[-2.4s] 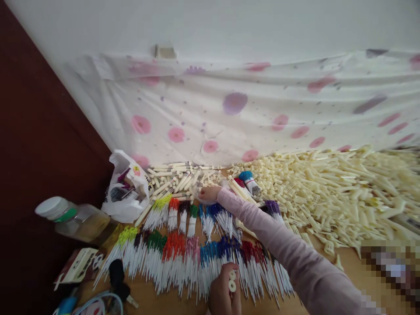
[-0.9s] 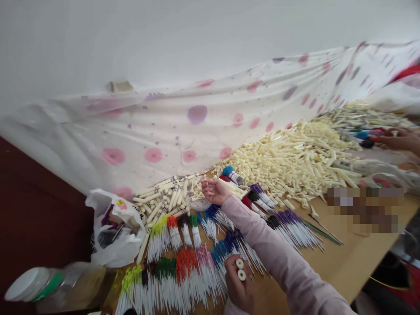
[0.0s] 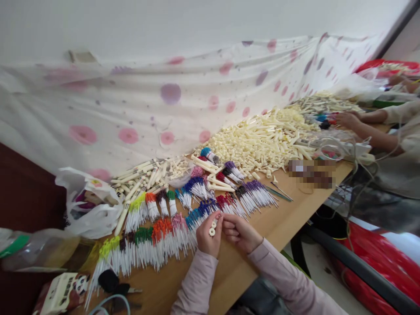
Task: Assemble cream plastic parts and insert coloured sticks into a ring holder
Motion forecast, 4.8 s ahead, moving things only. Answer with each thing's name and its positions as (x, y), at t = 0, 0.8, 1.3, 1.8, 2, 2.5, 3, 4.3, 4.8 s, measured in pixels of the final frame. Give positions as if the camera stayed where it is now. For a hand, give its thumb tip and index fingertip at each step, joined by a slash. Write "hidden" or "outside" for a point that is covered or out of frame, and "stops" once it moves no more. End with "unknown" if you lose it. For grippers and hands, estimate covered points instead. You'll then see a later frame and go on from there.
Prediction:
cream plastic pen part with thin stem: (214, 225) (215, 229) (221, 229) (222, 232) (224, 228) (233, 231) (238, 234) stops
cream plastic pen part with thin stem: (212, 232) (212, 235) (216, 234) (218, 238) (222, 235) (228, 240) (230, 241) (232, 247) (233, 248)
left hand: (220, 219)/(220, 213) (226, 222)/(225, 223) (231, 222)/(232, 225) (232, 225)/(233, 224) (232, 228)/(228, 214) (235, 233)/(235, 230) (244, 236)/(242, 233) (241, 235)/(238, 230) (242, 237)/(237, 241)
right hand: (217, 215)/(228, 222) (245, 209)/(247, 224) (235, 220)/(235, 228) (234, 220)/(234, 228) (238, 223)/(236, 224) (241, 229)/(235, 230) (246, 232)/(240, 234) (242, 230)/(249, 242) (240, 227)/(249, 241)

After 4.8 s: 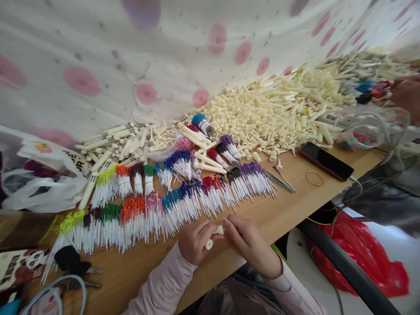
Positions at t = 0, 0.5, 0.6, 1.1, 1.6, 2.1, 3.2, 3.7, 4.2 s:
cream plastic pen part with thin stem: (209, 244) (212, 245) (211, 246) (206, 242) (206, 245) (203, 240) (202, 229) stops
left hand: (222, 235)/(217, 233) (219, 230)/(220, 226) (218, 231)/(220, 226) (215, 231)/(217, 232) (219, 235)/(222, 237) (222, 230)/(223, 232) (220, 225)/(220, 231) (223, 229)/(219, 234) (223, 231)/(216, 232)
right hand: (223, 221)/(231, 238) (227, 213)/(238, 238) (226, 214)/(237, 240) (231, 218)/(240, 239) (228, 227)/(240, 243) (229, 222)/(239, 241) stops

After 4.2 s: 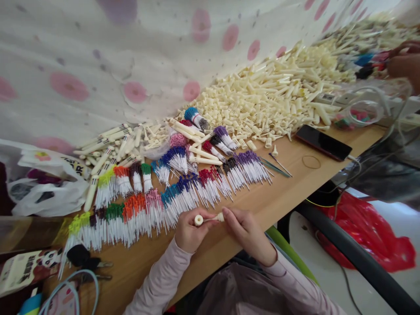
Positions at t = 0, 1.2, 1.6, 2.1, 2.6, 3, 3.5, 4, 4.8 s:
cream plastic pen part with thin stem: (220, 217) (222, 225) (222, 221) (221, 223) (220, 219) (220, 217) (221, 217) (228, 233) (227, 228)
cream plastic pen part with thin stem: (198, 220) (206, 219) (205, 221) (206, 218) (204, 216) (203, 220) (206, 220) (213, 230) (216, 238)
left hand: (220, 219)/(214, 221) (219, 219)/(219, 232) (225, 225)/(217, 228) (219, 219)/(217, 233) (218, 215)/(218, 226) (218, 215)/(218, 226) (219, 217)/(218, 227) (228, 233)/(229, 247) (227, 234)/(227, 245)
right hand: (223, 209)/(233, 228) (225, 219)/(234, 235) (224, 214)/(233, 232) (225, 223)/(236, 234) (223, 218)/(234, 231) (224, 214)/(233, 229) (224, 213)/(233, 229) (230, 227)/(233, 238) (227, 222)/(234, 236)

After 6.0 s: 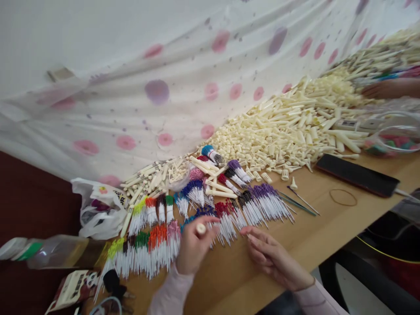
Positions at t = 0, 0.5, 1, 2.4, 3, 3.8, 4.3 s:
cream plastic pen part with thin stem: (201, 229) (209, 254) (214, 258) (213, 259) (216, 261) (214, 259) (211, 257)
tiny metal spring: (248, 235) (241, 243) (235, 252) stops
left hand: (214, 221)/(215, 219) (234, 252)/(230, 251) (237, 255)/(232, 257) (233, 250)/(230, 251) (231, 248)/(230, 254) (231, 248)/(230, 254) (225, 245)/(230, 247)
right hand: (248, 234)/(242, 235) (244, 239)/(241, 242) (235, 249)/(238, 252) (238, 249)/(239, 250) stops

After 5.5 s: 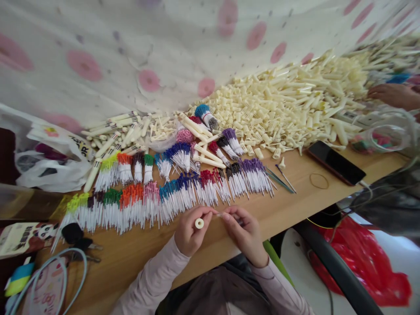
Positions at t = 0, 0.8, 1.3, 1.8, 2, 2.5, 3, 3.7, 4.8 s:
cream plastic pen part with thin stem: (199, 223) (214, 227) (220, 225) (219, 219) (220, 221) (221, 219) (223, 221) stops
tiny metal spring: (218, 214) (217, 225) hidden hidden hidden hidden hidden hidden hidden
left hand: (211, 214)/(217, 217) (219, 224)/(217, 228) (215, 230)/(226, 219) (215, 219)/(216, 212) (216, 221)/(217, 215) (218, 220)/(217, 217) (219, 219)/(219, 225) (219, 221)/(220, 230) (222, 224)/(220, 234)
right hand: (224, 215)/(223, 217) (221, 233)/(217, 230) (228, 224)/(227, 222) (230, 220)/(233, 233) (227, 220)/(229, 232) (228, 219)/(227, 228) (228, 220)/(225, 228) (228, 223)/(232, 238) (226, 220)/(233, 237)

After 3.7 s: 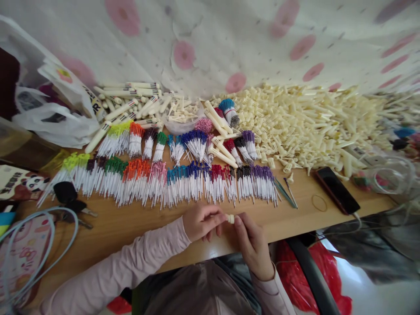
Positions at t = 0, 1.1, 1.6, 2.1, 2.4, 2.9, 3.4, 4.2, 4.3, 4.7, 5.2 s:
cream plastic pen part with thin stem: (230, 219) (228, 220) (226, 218) (225, 220) (225, 218) (226, 206) (175, 89) hidden hidden hidden hidden
left hand: (230, 216)/(225, 226) (232, 220)/(224, 229) (231, 221)/(219, 232) (225, 221)/(212, 236) (224, 220)/(213, 234) (225, 206)/(224, 217) (184, 98)/(178, 89) (290, 162)/(294, 164) (294, 166)/(293, 163) (306, 160)/(302, 157) (316, 173)/(313, 165)
right hand: (236, 221)/(236, 235) (235, 218)/(236, 234) (231, 217)/(231, 233) (230, 217)/(235, 234) (229, 214)/(235, 232) (243, 204)/(239, 215) (261, 199)/(246, 199) (262, 207)/(244, 208) (263, 210)/(247, 211) (258, 212)/(252, 216) (256, 222)/(254, 219)

